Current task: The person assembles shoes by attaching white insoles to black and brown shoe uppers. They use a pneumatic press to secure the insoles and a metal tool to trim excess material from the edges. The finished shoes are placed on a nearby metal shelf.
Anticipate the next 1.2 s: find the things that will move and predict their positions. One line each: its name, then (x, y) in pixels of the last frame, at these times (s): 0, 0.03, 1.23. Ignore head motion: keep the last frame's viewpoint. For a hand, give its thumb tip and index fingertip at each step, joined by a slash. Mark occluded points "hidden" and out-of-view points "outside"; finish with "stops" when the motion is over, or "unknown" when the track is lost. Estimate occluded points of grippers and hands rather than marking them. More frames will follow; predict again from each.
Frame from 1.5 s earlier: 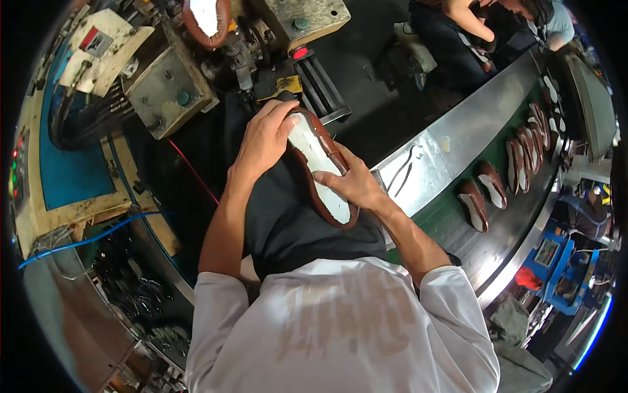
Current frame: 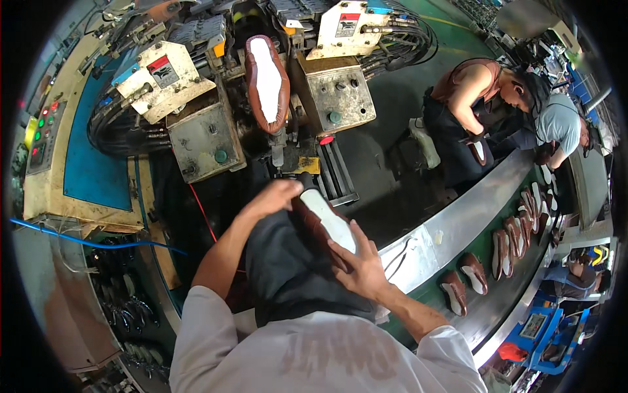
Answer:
brown shoe with white insole: (327, 224) (330, 220) (265, 76)
brown shoe with white insole: (267, 83) (267, 83) (233, 222)
left hand: (294, 181)/(292, 190) (290, 174)/(289, 185) (217, 226)/(225, 210)
right hand: (339, 270)/(328, 244) (340, 268)/(332, 240) (259, 119)/(256, 85)

